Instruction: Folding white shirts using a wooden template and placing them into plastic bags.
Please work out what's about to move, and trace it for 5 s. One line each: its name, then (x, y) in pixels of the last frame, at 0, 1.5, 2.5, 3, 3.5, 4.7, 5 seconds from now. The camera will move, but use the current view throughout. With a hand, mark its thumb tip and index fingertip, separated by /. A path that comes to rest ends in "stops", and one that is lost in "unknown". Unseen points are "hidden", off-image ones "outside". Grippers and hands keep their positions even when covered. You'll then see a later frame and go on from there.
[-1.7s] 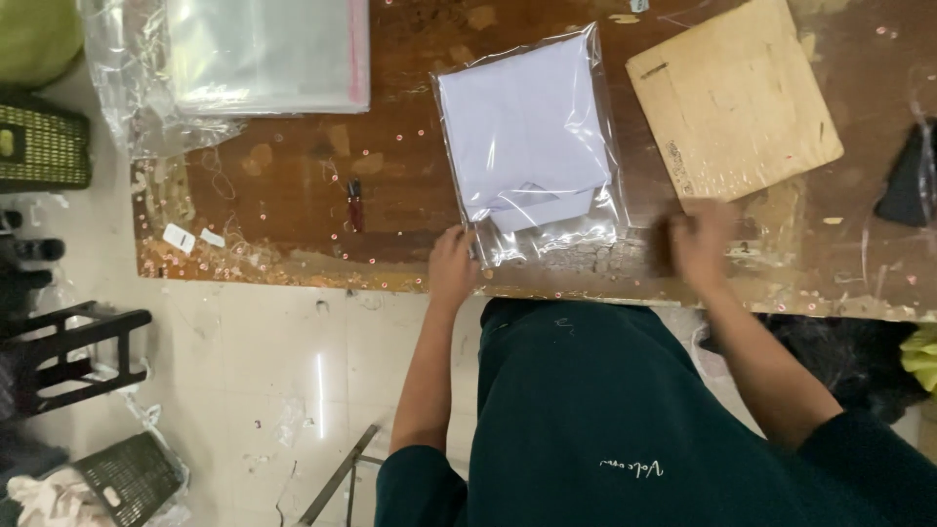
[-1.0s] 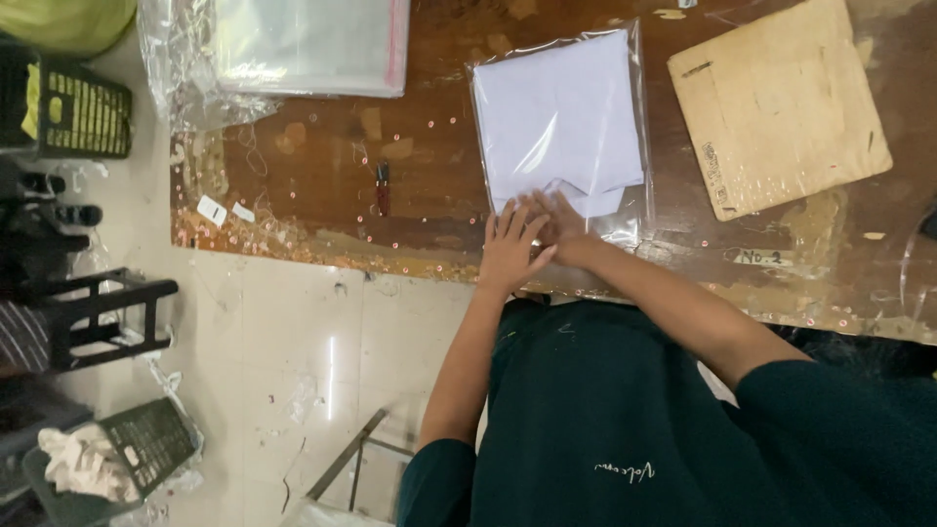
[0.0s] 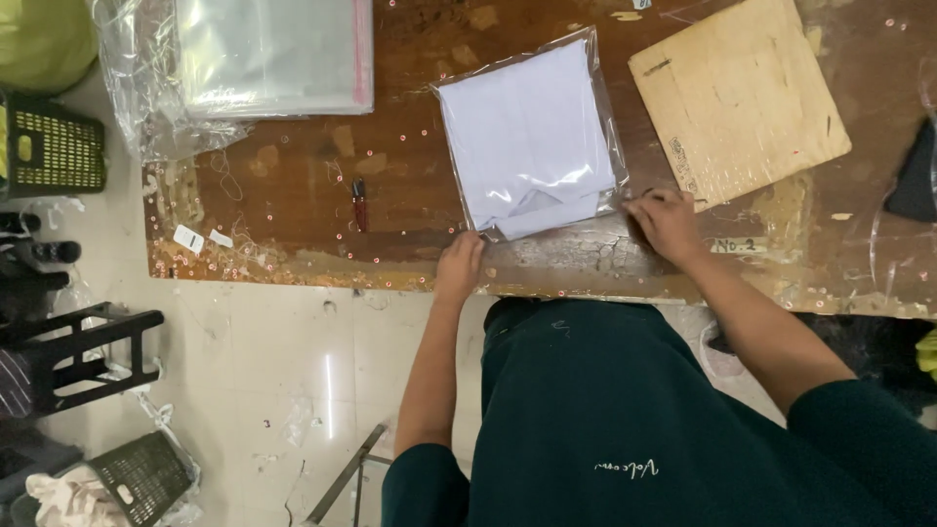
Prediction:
folded white shirt in clear plastic bag: (529, 139) (538, 199) outside outside outside hidden hidden
left hand: (483, 246)/(479, 244) (546, 300)/(552, 276) (549, 266)/(551, 246) (584, 282)/(596, 256) (596, 396)/(617, 393) outside outside
right hand: (628, 209)/(629, 209) (581, 151)/(590, 123) (590, 224)/(584, 203) (614, 279)/(618, 255) (612, 403)/(623, 392) outside outside

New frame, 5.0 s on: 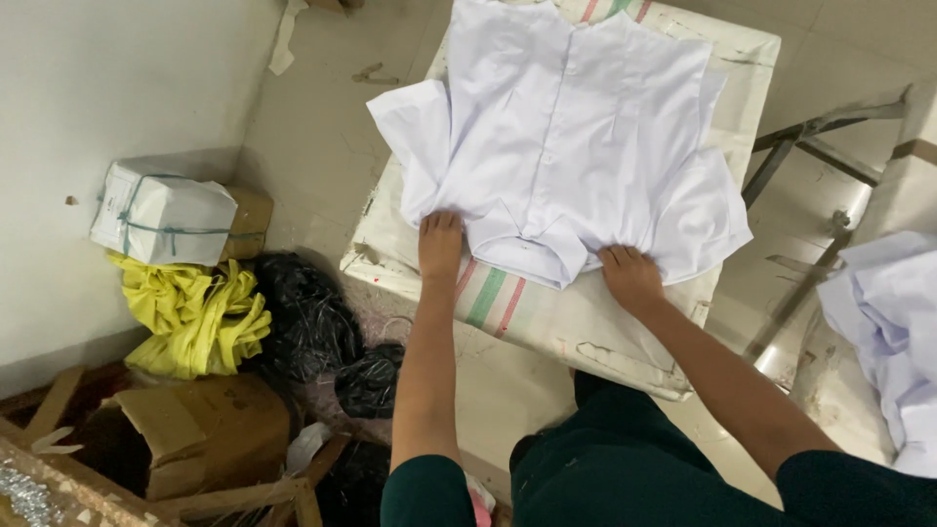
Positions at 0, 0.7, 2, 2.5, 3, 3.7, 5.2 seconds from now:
white short-sleeved shirt: (564, 142) (552, 232) outside outside outside outside outside
left hand: (454, 226)/(456, 222) (422, 321)/(431, 311) outside outside outside outside outside
right hand: (607, 265)/(605, 257) (584, 385)/(589, 360) outside outside outside outside outside

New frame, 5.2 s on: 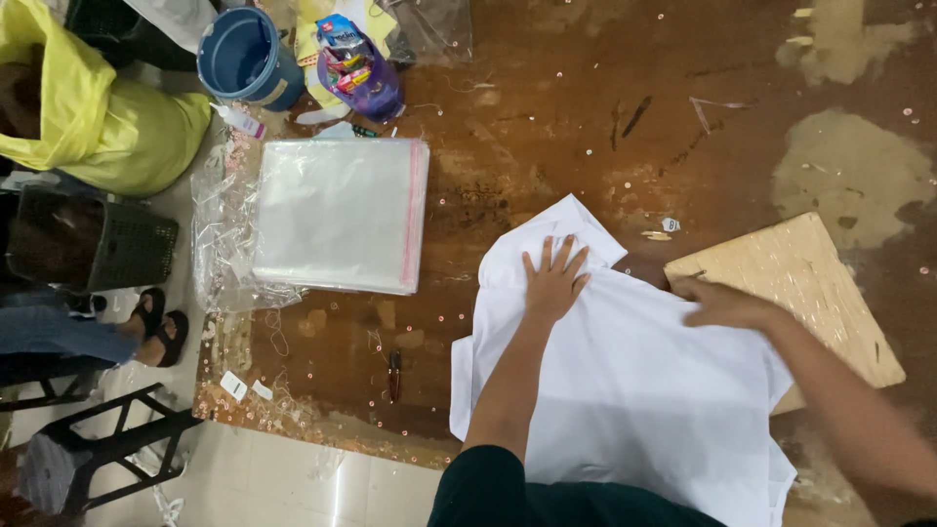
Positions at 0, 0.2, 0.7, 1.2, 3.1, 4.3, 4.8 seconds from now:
white short-sleeved shirt: (630, 373) (631, 374) (624, 376) (638, 385) (623, 414) (619, 412) (637, 386)
wooden folding template board: (791, 300) (791, 300) (791, 300) (791, 300) (791, 272) (519, 384) (500, 362)
left hand: (587, 275)/(587, 249) (584, 278)/(581, 249) (564, 368)/(558, 339) (537, 383)/(523, 353) (499, 449)/(484, 420) (446, 424)/(432, 398) (444, 494)/(453, 499)
right hand: (685, 316)/(674, 286) (793, 282)/(787, 259) (675, 384)/(697, 353) (758, 393)/(780, 362) (910, 356)/outside (548, 469)/(555, 435) outside

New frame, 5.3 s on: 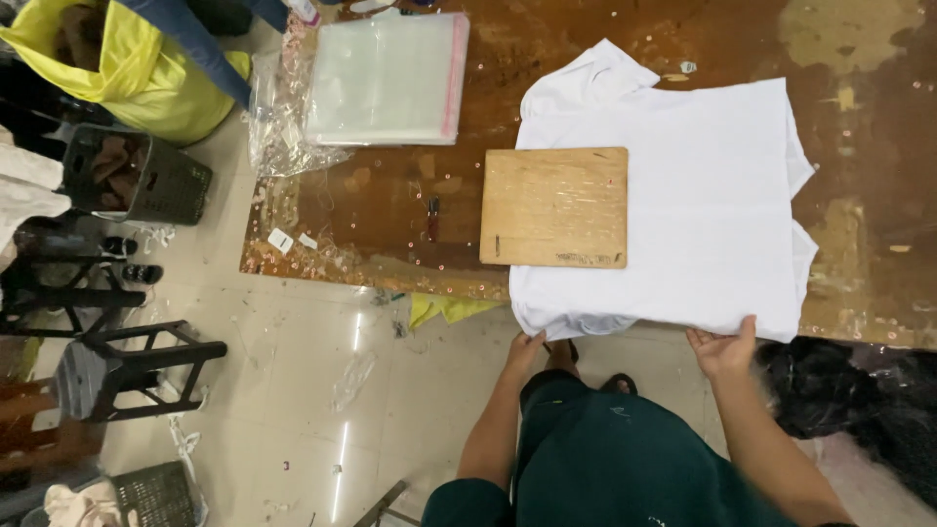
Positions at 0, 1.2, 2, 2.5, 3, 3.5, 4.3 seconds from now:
white short-sleeved shirt: (666, 205) (669, 174) (677, 162) (679, 153) (668, 143) (666, 147) (663, 186)
left hand: (545, 329)/(540, 326) (570, 253)/(569, 232) (584, 218)/(583, 199) (583, 208)/(583, 192) (561, 96)/(548, 75) (559, 84)/(547, 101) (546, 193)/(540, 197)
right hand: (755, 313)/(726, 314) (676, 260)/(686, 235) (628, 239)/(625, 218) (627, 219)/(624, 199) (743, 93)/(744, 68) (766, 123)/(762, 113) (631, 179)/(629, 157)

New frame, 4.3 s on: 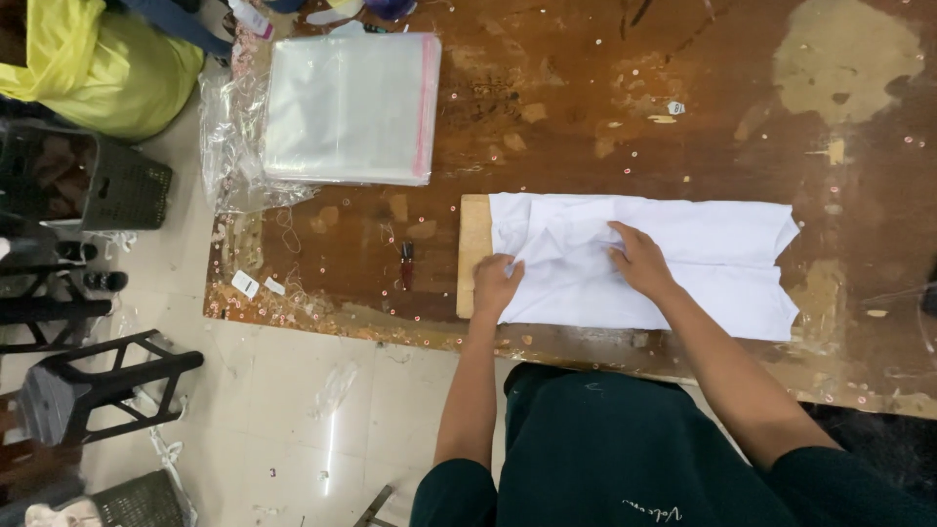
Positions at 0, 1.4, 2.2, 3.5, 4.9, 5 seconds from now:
white short-sleeved shirt: (644, 263) (642, 264) (623, 267) (528, 254) (559, 265) (562, 266)
wooden folding template board: (474, 249) (474, 249) (474, 249) (571, 276) (624, 314) (624, 314)
left hand: (523, 264)/(517, 264) (749, 367)/(766, 321) (739, 332)/(738, 302) (493, 340)/(486, 338) (511, 315)/(500, 304) (515, 293)/(507, 278)
right hand: (612, 251)/(610, 225) (782, 224)/(795, 196) (721, 195)/(707, 189) (595, 227)/(576, 193) (679, 290)/(687, 287) (658, 328)/(658, 328)

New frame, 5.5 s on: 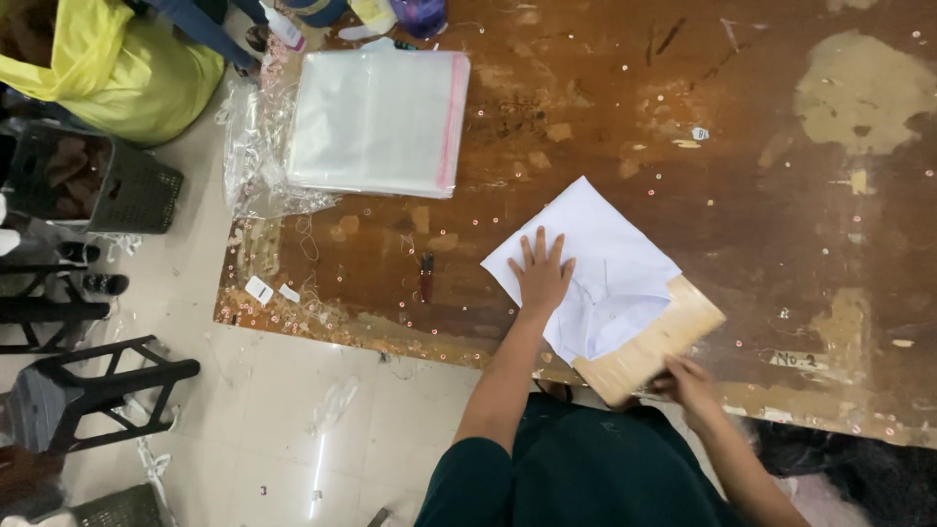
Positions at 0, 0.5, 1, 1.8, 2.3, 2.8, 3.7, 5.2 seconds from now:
white short-sleeved shirt: (586, 271) (606, 272) (599, 272) (625, 268) (612, 267) (611, 264) (748, 330) (625, 255)
wooden folding template board: (654, 344) (798, 324) (779, 238) stops
clear plastic bag: hidden hidden hidden hidden (378, 105) (381, 96) (584, 259) (633, 272)
left hand: (572, 261)/(561, 238) (593, 252)/(592, 227) (581, 315)/(540, 318) (670, 340)/(654, 313) (454, 168)/(450, 165) (427, 148)/(432, 150) (645, 343)/(646, 316) (728, 366)/(736, 339)
right hand: (666, 356)/(663, 359) (816, 408)/(834, 406) (643, 258)/(661, 246) (614, 286)/(622, 284) (616, 268)/(620, 270) (616, 257)/(622, 267) (745, 341)/(745, 342) (630, 287)/(635, 273)

